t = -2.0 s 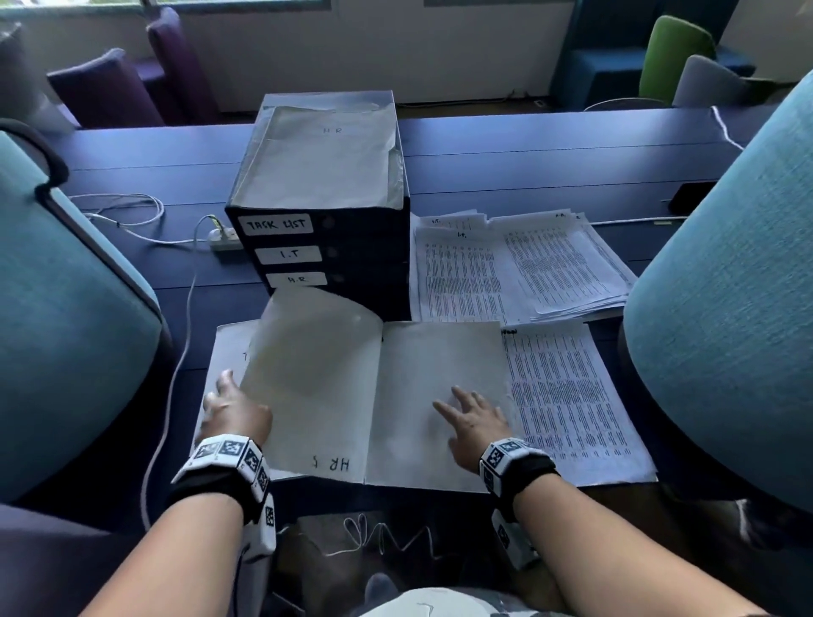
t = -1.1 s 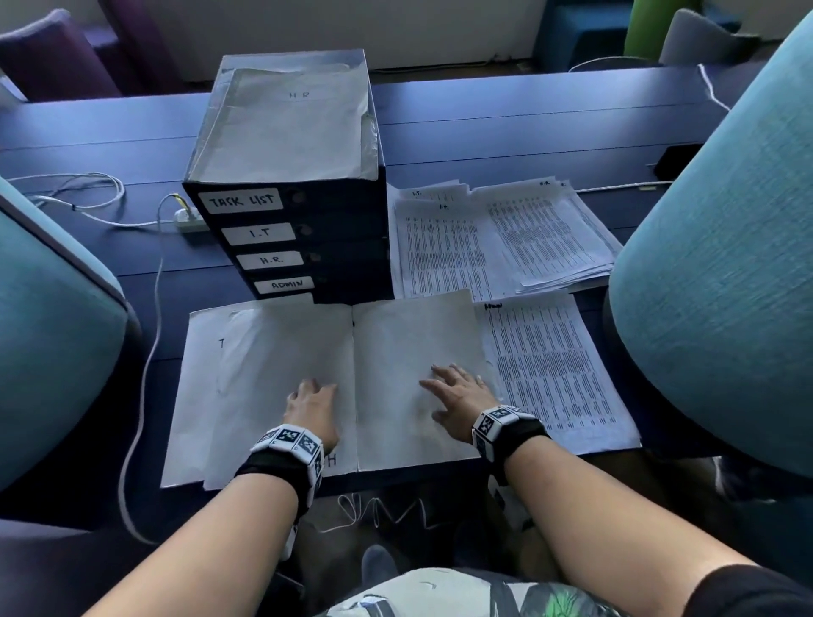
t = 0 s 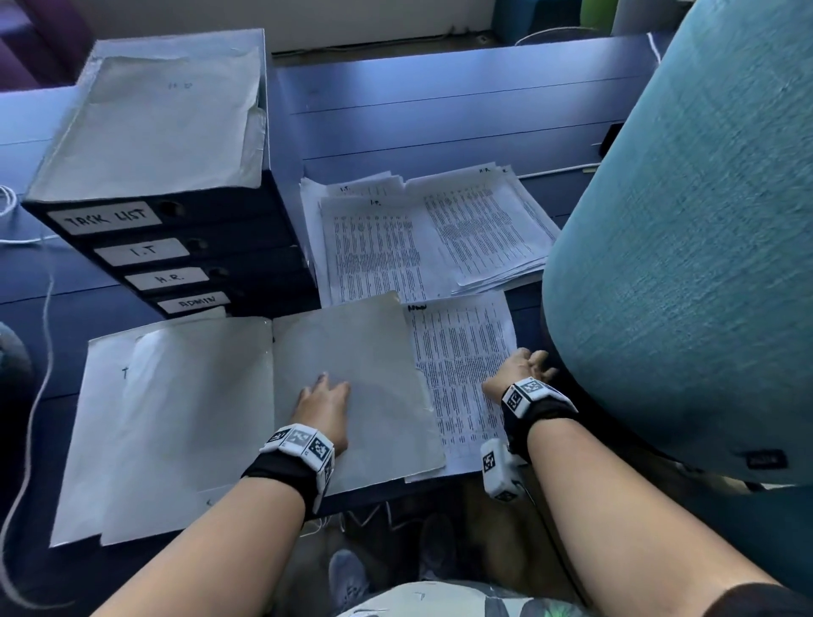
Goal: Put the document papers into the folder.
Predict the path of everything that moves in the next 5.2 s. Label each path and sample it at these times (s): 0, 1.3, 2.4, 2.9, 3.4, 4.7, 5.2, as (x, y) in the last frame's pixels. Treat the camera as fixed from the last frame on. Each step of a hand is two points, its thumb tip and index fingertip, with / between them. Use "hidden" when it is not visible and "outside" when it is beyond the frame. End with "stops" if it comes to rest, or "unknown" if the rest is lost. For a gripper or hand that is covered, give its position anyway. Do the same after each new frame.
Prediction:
manila folder labeled ADMIN: (276, 410) (276, 410) (276, 410) (276, 410) (228, 423) (278, 396) (160, 425)
stack of printed papers marked Admin: (466, 375) (326, 277) (339, 365) (341, 399) (341, 398) hidden hidden
left hand: (336, 433)/(343, 389) (280, 321)/(263, 290) (247, 388)/(240, 369) (165, 460)/(141, 459) (159, 423)/(169, 454) (220, 446)/(213, 425) (96, 479)/(83, 455)
right hand: (492, 388)/(522, 366) (396, 297)/(408, 289) (410, 370)/(405, 366) (409, 396)/(409, 391) (410, 400)/(410, 391) (353, 415)/(363, 368) (247, 432)/(242, 419)

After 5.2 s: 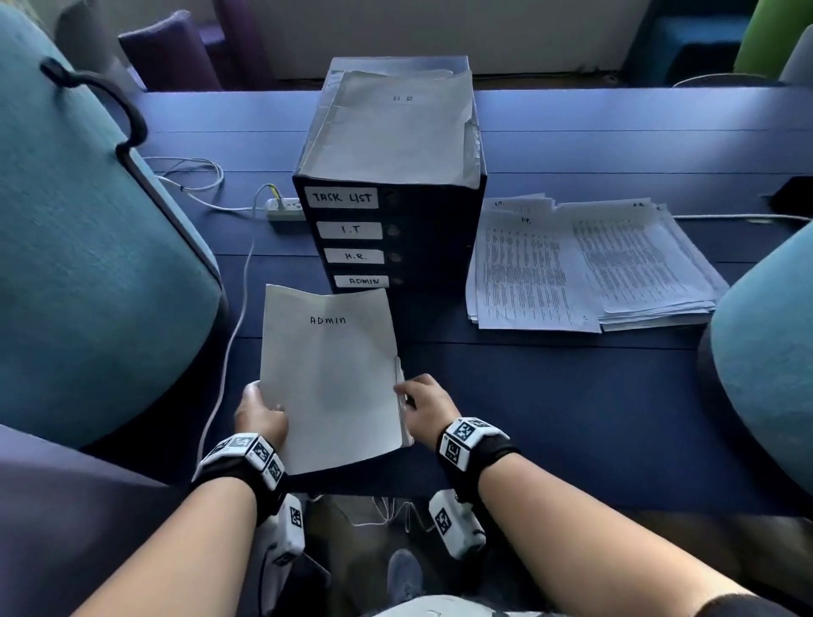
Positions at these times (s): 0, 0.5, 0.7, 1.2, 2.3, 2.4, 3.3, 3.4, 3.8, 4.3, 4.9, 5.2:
manila folder labeled ADMIN: (334, 378) (337, 380) (339, 379) (302, 359) stops
manila folder labeled H.R.: (395, 127) (395, 127) (395, 127) (395, 127) (397, 136) (395, 137) (382, 128) (386, 134) (417, 169) (474, 299) (499, 406) (502, 408)
manila folder labeled I.T.: hidden hidden hidden hidden (353, 80) (353, 80) (459, 146) (450, 180) (474, 238) (471, 183) hidden hidden
left hand: (276, 410)/(266, 389) (279, 415)/(269, 394) (289, 401)/(278, 368) (356, 261)/(350, 223) (393, 190)/(407, 164) (393, 179)/(399, 161) (421, 199)/(418, 179) (412, 190)/(417, 180) (433, 237)/(448, 224) (488, 405)/(482, 404) (447, 428)/(451, 392) (456, 436)/(459, 393)
right hand: (404, 403)/(396, 390) (410, 407)/(399, 404) (408, 408)/(399, 400) (486, 380)/(475, 358) (530, 412)/(507, 381) (529, 412)/(505, 380) (523, 411)/(510, 386) (521, 410)/(508, 384) (511, 324)/(507, 342) (534, 342)/(531, 316) (561, 417)/(556, 397) (586, 422)/(581, 398)

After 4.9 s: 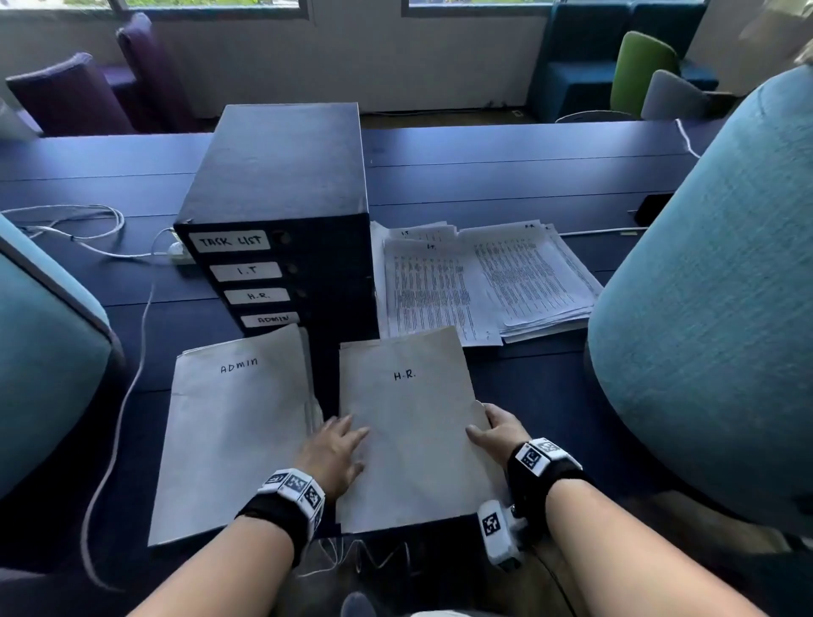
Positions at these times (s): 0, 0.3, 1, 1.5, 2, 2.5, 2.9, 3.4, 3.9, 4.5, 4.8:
manila folder labeled H.R.: (414, 427) (417, 429) (396, 422) (344, 420) (348, 416) (347, 418) (341, 409) stops
left hand: (364, 458)/(367, 420) (372, 464)/(375, 420) (389, 375)/(384, 386) (280, 391)/(261, 350) (240, 431)/(278, 405) (328, 440)/(327, 417) (396, 423)/(390, 387) (398, 413)/(401, 364) stops
right hand: (468, 431)/(465, 411) (493, 431)/(488, 409) (430, 371)/(408, 385) (393, 442)/(380, 413) (417, 456)/(397, 408) (415, 461)/(392, 414) (454, 384)/(459, 359) (507, 350)/(520, 323) (505, 334)/(532, 308) (543, 313)/(537, 315) (538, 314)/(534, 319)

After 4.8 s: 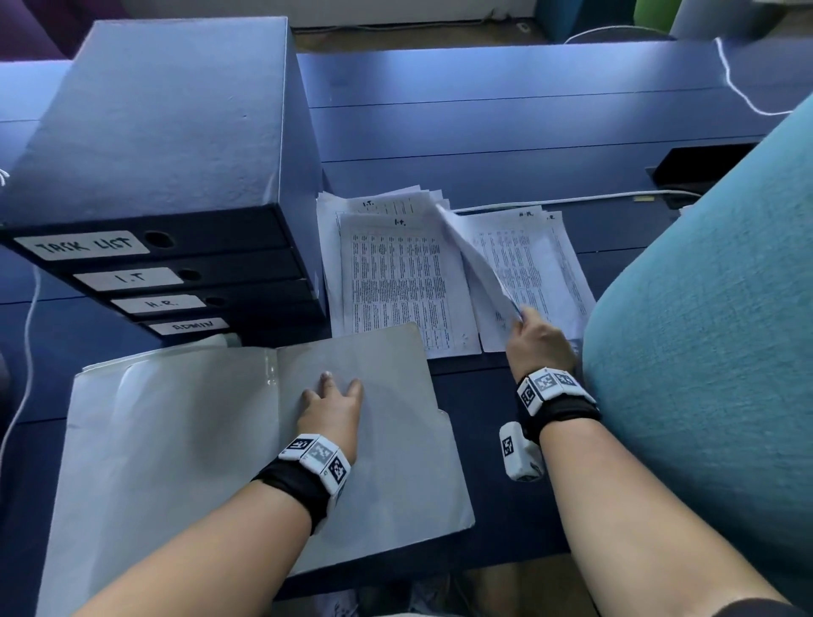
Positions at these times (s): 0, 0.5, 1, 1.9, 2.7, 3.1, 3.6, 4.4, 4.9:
stack of printed papers marked H.R.: (518, 270) (512, 271) (516, 272) (410, 436) (409, 424) (365, 381) (309, 398) (304, 413) (319, 357)
left hand: (343, 445)/(354, 383) (351, 451)/(354, 379) (352, 451)/(355, 378) (354, 424)/(355, 430) (347, 442)/(345, 406) (282, 426)/(278, 388) (232, 407)/(197, 385) (231, 377)/(222, 379) (224, 393)/(133, 346)
right hand: (523, 319)/(517, 324) (500, 354)/(508, 316) (527, 344)/(516, 332) (359, 526)/(377, 487) (479, 445)/(486, 415) (424, 388)/(440, 361) (399, 378)/(406, 357) (379, 345)/(354, 288) (439, 340)/(440, 345)

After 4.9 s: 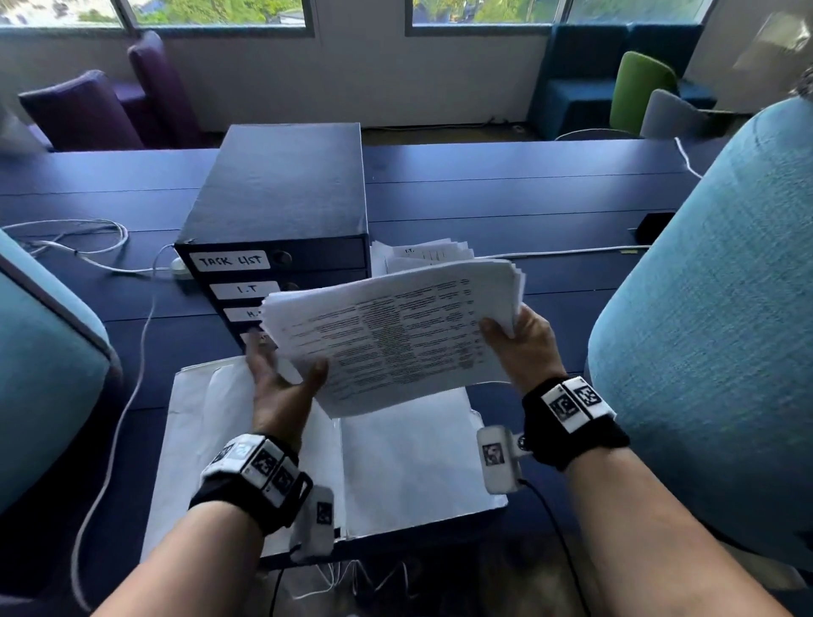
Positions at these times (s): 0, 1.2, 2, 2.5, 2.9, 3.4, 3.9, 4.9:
manila folder labeled H.R.: (343, 445) (343, 445) (343, 445) (343, 445) (343, 445) (343, 445) (285, 460) (392, 437)
stack of printed papers marked H.R.: (396, 335) (417, 356) (382, 379) (407, 429) (409, 431) (402, 434) (407, 435) (464, 497)
left hand: (326, 361)/(263, 327) (339, 345)/(325, 298) (335, 414)/(327, 409) (362, 486)/(339, 423) (364, 480)/(356, 438) (274, 456)/(265, 434) (221, 464)/(201, 462) (377, 476)/(365, 481)
right hand: (482, 324)/(484, 324) (493, 330)/(490, 327) (435, 384)/(446, 355) (456, 429)/(458, 419) (458, 433)/(463, 420) (441, 434)/(435, 395) (388, 502)/(367, 468) (448, 391)/(445, 397)

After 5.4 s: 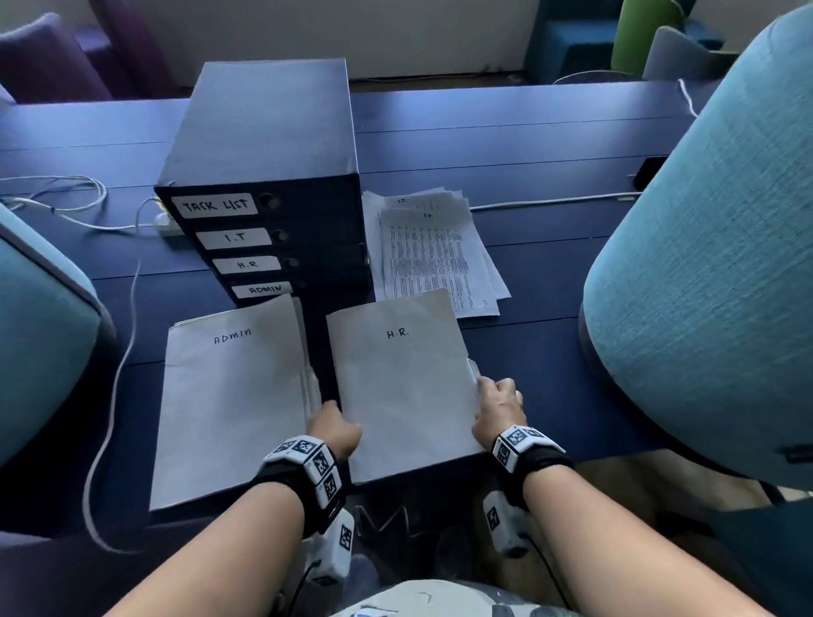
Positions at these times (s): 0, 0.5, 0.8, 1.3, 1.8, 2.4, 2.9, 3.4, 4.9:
manila folder labeled H.R.: (404, 384) (408, 383) (351, 369) (241, 395) stops
stack of printed papers marked I.T.: (432, 252) (432, 252) (432, 252) (432, 252) (432, 252) (432, 252) (432, 252) (432, 249) (477, 202)
left hand: (354, 426)/(338, 412) (361, 417)/(346, 395) (287, 416)/(279, 390) (181, 440)/(175, 416) (175, 444)/(169, 420) (252, 403)/(264, 366) (379, 370)/(380, 344) (378, 381)/(380, 335) (390, 388)/(384, 336)
right hand: (484, 414)/(478, 379) (477, 409)/(473, 389) (409, 389)/(424, 363) (313, 402)/(310, 364) (307, 407)/(299, 384) (355, 375)/(348, 359) (467, 336)/(462, 327) (489, 305)/(504, 286) (531, 252)/(534, 245)

